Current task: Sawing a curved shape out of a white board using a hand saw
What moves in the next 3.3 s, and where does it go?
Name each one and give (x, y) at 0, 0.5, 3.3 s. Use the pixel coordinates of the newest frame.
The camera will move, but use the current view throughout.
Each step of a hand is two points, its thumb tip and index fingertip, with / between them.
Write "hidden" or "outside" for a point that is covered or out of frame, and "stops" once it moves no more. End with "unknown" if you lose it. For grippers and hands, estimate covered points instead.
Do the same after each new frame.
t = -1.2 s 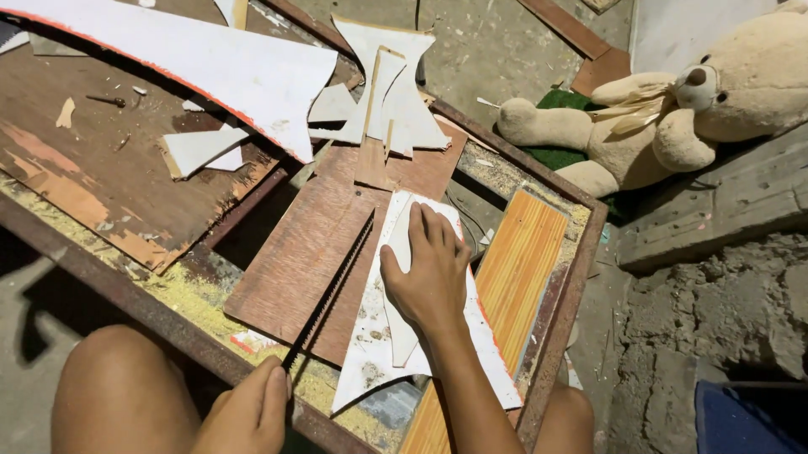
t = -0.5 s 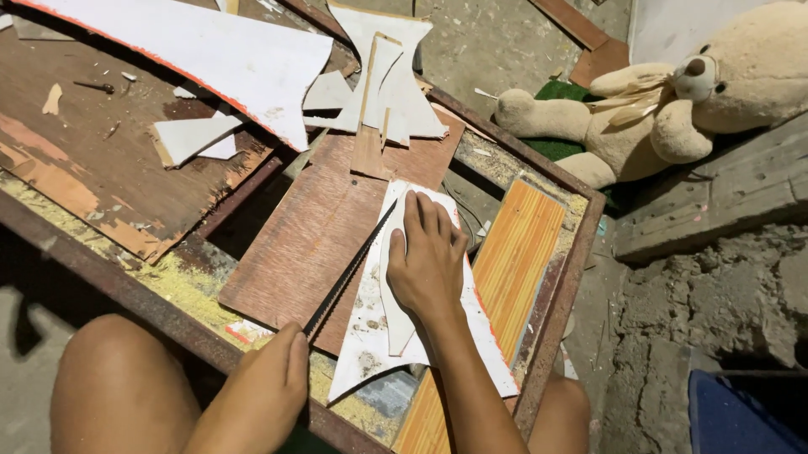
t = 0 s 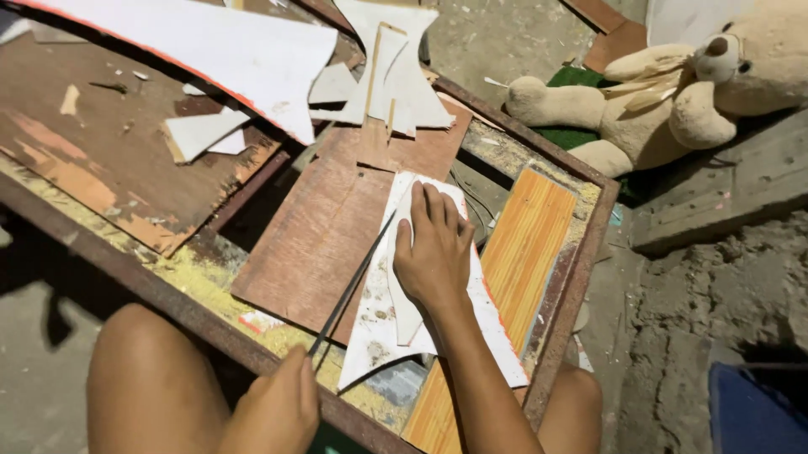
thin black saw blade: (353, 282) (368, 259) (352, 323)
left hand: (309, 369)/(306, 377) (333, 339)/(329, 356) (335, 420)/(368, 444)

